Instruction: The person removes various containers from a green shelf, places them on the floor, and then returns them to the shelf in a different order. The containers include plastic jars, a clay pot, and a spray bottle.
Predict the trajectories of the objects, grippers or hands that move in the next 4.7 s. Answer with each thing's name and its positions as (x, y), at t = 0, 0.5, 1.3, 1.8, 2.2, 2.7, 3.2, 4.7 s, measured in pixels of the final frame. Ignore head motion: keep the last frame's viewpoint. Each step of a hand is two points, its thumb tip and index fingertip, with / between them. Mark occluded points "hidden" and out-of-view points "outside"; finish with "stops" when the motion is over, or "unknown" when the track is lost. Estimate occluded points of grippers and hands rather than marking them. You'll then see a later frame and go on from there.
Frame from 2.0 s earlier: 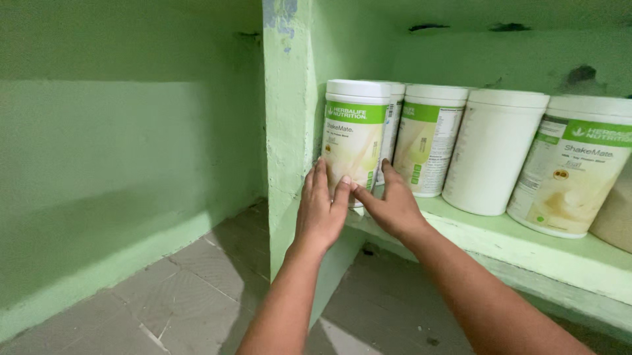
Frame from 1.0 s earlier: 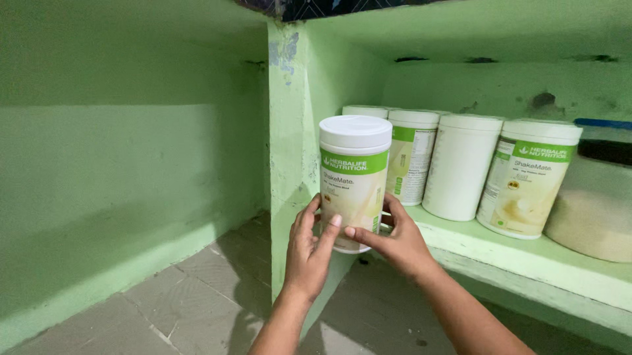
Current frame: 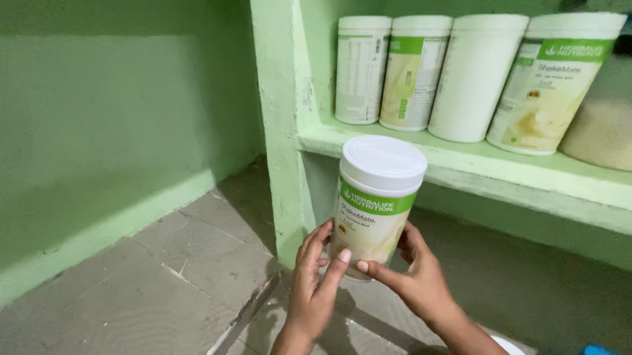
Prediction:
white Herbalife ShakeMate tub: (373, 209) (396, 289) outside outside outside (423, 335) stops
clear jar with brown lid: (604, 113) (604, 113) (604, 113) (604, 113) (604, 113) (604, 113) (604, 113) outside
left hand: (343, 254)/(329, 222) (361, 318)/(357, 294) outside outside outside/(390, 333) (434, 340)/(416, 290) (551, 266)/(544, 220) outside/(623, 97)
right hand: (364, 267)/(387, 219) (378, 341)/(409, 302) outside outside outside (428, 341)/(469, 305) (564, 265)/(597, 215) outside

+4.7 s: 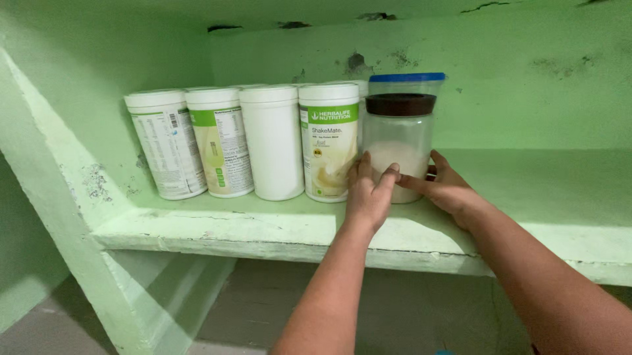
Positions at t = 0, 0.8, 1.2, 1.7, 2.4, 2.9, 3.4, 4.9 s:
clear jar with brown lid: (398, 148) (412, 164) (413, 182) (382, 208) (212, 294) outside outside outside
left hand: (396, 166)/(365, 152) (397, 169)/(369, 162) (394, 207)/(363, 184) (341, 259)/(317, 213) outside/(137, 314) outside outside outside
right hand: (395, 180)/(431, 153) (408, 202)/(444, 172) (414, 229)/(435, 192) (372, 278)/(407, 220) outside/(233, 294) outside/(180, 352) outside outside/(275, 347)

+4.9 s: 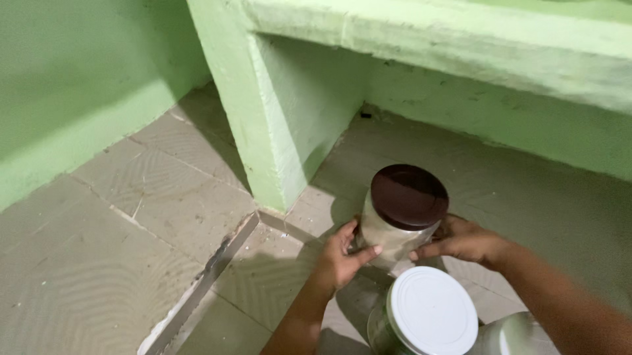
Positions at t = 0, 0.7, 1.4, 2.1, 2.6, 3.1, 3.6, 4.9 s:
clear jar with brown lid: (401, 219) (424, 209) stops
left hand: (381, 249)/(354, 221) (414, 246)/(376, 181) (478, 179)/(416, 74) outside outside outside outside outside/(615, 192)
right hand: (409, 258)/(418, 218) (431, 260)/(432, 177) (495, 219)/(500, 44) outside outside outside outside outside

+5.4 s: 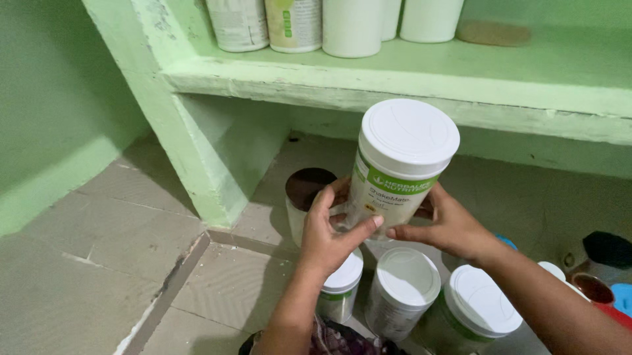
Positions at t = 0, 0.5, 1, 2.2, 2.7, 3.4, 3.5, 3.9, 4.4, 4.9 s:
white Herbalife ShakeMate tub: (398, 170) (398, 191) (391, 207) (370, 184) stops
clear plastic container with blue lid: (499, 22) (499, 22) (499, 22) (499, 22) (499, 22) (499, 22) (499, 22) (499, 22) (499, 22) outside
left hand: (379, 221)/(353, 178) (389, 221)/(369, 184) (383, 229)/(360, 209) (372, 227)/(348, 188) (418, 226)/(405, 185) (557, 86)/(564, 25) (567, 62)/(572, 2) (561, 19)/outside (550, 37)/outside (549, 41)/outside
right hand: (392, 234)/(405, 181) (401, 234)/(393, 209) (393, 243)/(386, 221) (403, 242)/(409, 171) (428, 240)/(421, 153) (555, 109)/(588, 13) (563, 86)/outside (559, 33)/outside outside outside

